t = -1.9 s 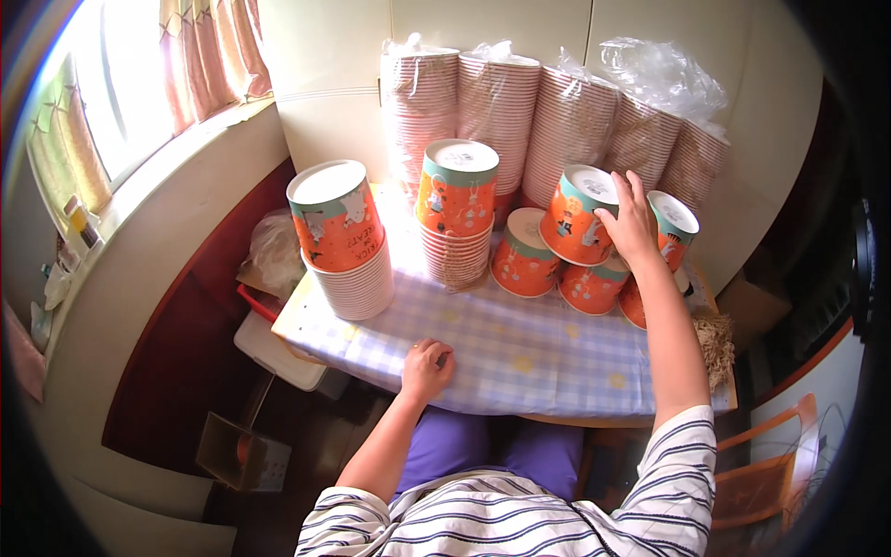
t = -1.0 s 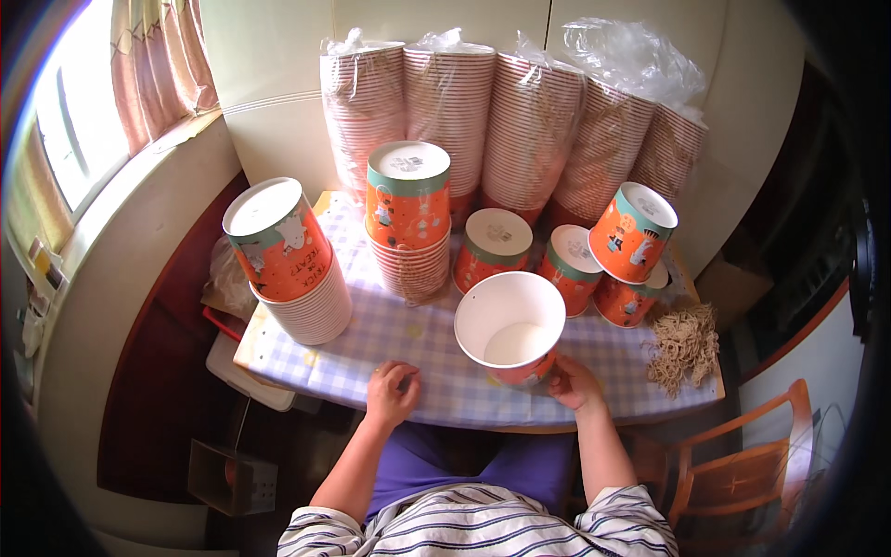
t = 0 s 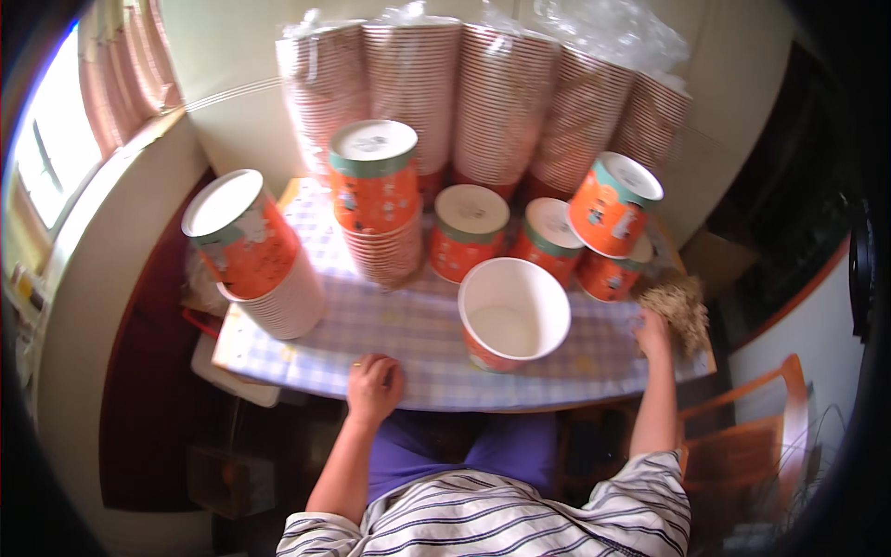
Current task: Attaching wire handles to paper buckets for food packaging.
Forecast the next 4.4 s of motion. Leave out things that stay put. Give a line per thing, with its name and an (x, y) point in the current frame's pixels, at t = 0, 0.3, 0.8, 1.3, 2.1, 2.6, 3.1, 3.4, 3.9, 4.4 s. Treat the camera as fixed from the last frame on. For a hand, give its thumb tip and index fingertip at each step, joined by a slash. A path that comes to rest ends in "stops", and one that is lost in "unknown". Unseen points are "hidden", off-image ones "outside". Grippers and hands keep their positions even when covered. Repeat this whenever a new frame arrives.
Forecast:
piece of tan twine: hidden hidden hidden (652, 293) (625, 304) (537, 376) (510, 423) (482, 423) (491, 425) (474, 433)
left hand: (393, 368)/(395, 365) (389, 367)/(391, 363) (389, 368)/(391, 365) (391, 369)/(393, 365) (417, 382)/(419, 376) (524, 404)/(533, 393) (496, 436)/(502, 438) (460, 425)/(466, 428) (474, 435)/(476, 438) (468, 435)/(469, 437)
right hand: (634, 328)/(641, 317) (637, 323)/(642, 316) (632, 316)/(631, 314) (653, 286)/(655, 287) (631, 299)/(625, 295) (535, 379)/(530, 374) (512, 445)/(490, 390) (511, 426)/(504, 420) (489, 455)/(485, 397) (481, 437)/(480, 426)

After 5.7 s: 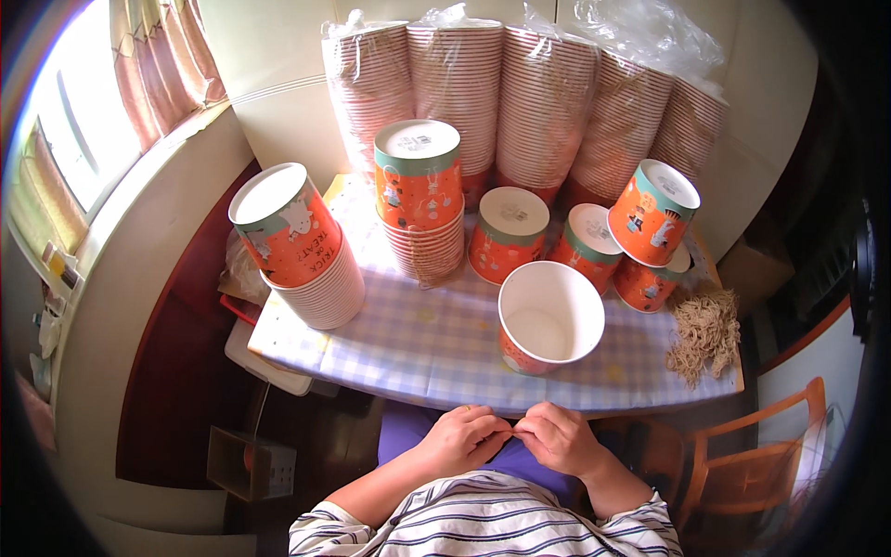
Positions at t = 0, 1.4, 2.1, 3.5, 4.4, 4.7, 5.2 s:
orange printed paper bucket: (548, 317) (544, 325) (546, 324) (545, 319) (549, 303) (550, 303) (545, 278)
piece of tan twine: (512, 430) (517, 276) (511, 286) (506, 283) (502, 300) (502, 324) (498, 328)
left hand: (506, 436)/(507, 429) (497, 272)/(501, 270) (498, 282)/(506, 276) (503, 289)/(509, 278) (477, 283)/(477, 287) (473, 310)/(473, 316) (486, 336)/(490, 342)
right hand: (520, 434)/(523, 427) (527, 286)/(529, 286) (524, 287)/(527, 289) (521, 284)/(525, 287) (513, 363)/(511, 354) (514, 371)/(518, 363) (495, 354)/(494, 354)

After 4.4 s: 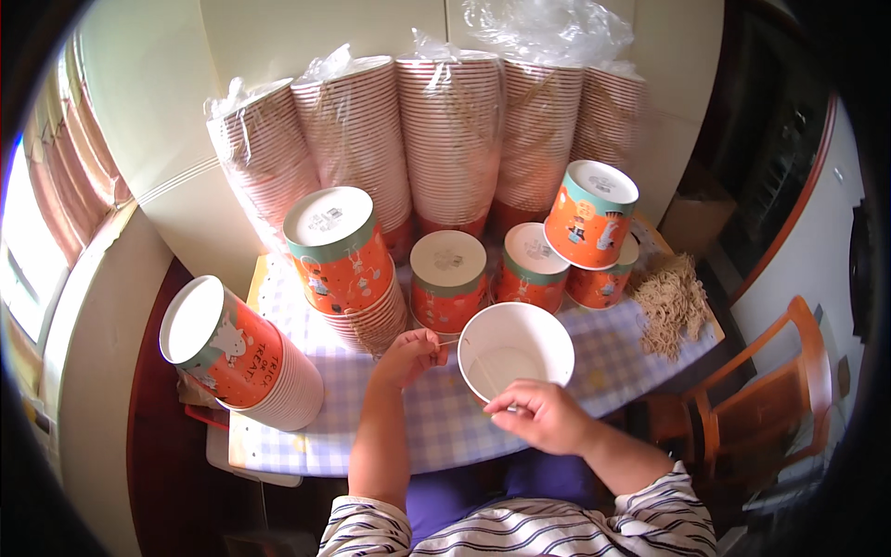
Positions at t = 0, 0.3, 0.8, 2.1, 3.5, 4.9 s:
orange printed paper bucket: (515, 354) (512, 350) (492, 315) stops
piece of tan twine: (464, 355) (470, 377) (467, 378) (487, 376) (502, 372) (501, 372)
left hand: (432, 342)/(433, 345) (436, 370)/(439, 375) (458, 391)/(464, 395) (484, 391)/(487, 393) (508, 386)/(509, 389) (501, 389)/(497, 373)
right hand: (497, 419)/(491, 409) (499, 420)/(501, 412) (473, 404)/(471, 403) (518, 380)/(522, 370) (518, 380)/(523, 380) (513, 382)/(510, 381)

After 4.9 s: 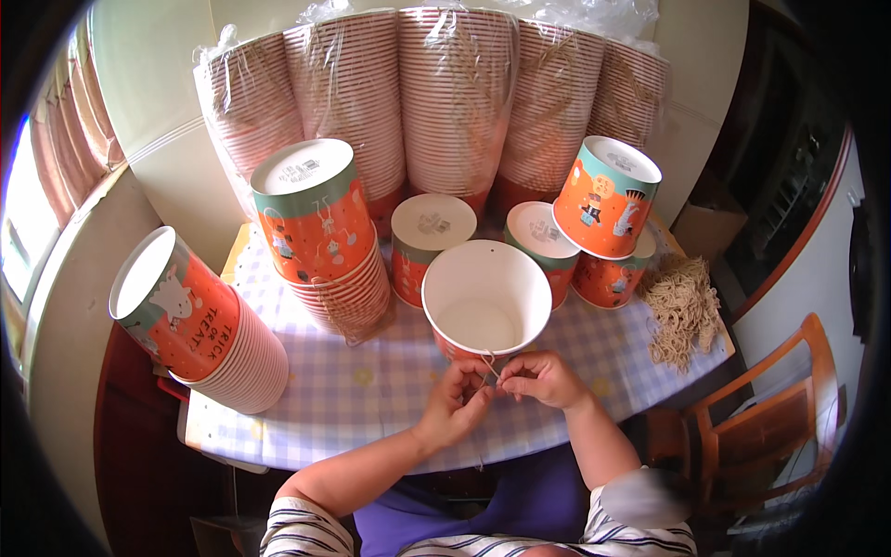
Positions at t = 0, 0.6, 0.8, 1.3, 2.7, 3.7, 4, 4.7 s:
piece of tan twine: (491, 370) (491, 373) (492, 374) (489, 372) (470, 364) (477, 366) stops
left hand: (490, 391)/(486, 372) (481, 381)/(485, 369) (484, 385)/(485, 368) (484, 387)/(476, 364) (472, 369)/(467, 363) (476, 371)/(478, 374) (477, 373)/(480, 375) (483, 375)/(486, 376)
right hand: (505, 384)/(501, 382) (502, 387)/(497, 381) (501, 387)/(496, 381) (501, 386)/(500, 382) (492, 371)/(497, 363) (490, 368)/(486, 362) stops

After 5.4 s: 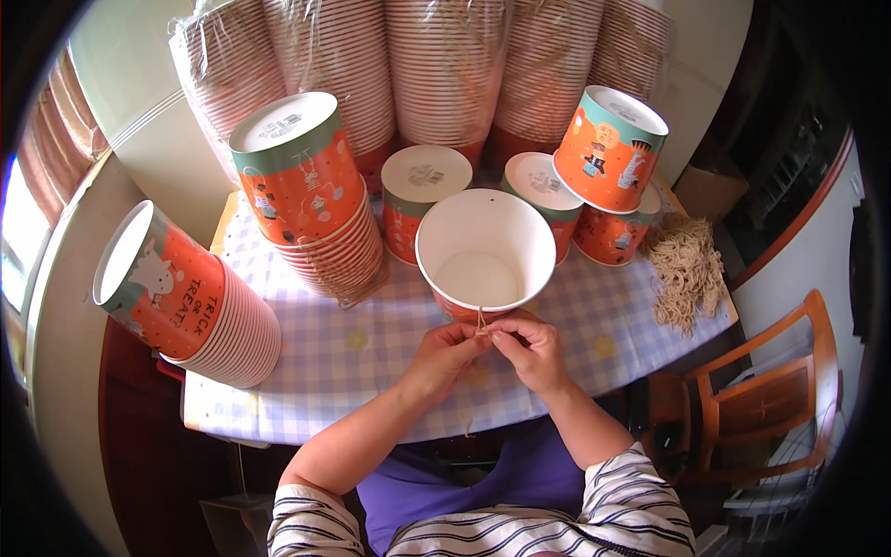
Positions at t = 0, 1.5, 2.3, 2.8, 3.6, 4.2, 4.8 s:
piece of tan twine: (480, 326) (487, 322) (476, 325) (471, 328) (467, 326) stops
left hand: (485, 334)/(488, 336) (489, 340)/(480, 328) (476, 348)/(477, 334) (471, 352)/(475, 341) (457, 352)/(457, 347) (447, 339)/(449, 333) (446, 335)/(447, 332)
right hand: (493, 334)/(488, 329) (501, 325)/(493, 324) (491, 334)/(480, 334) (488, 336)/(478, 340) (462, 334)/(458, 337) (473, 332)/(474, 332) (472, 336)/(470, 330)

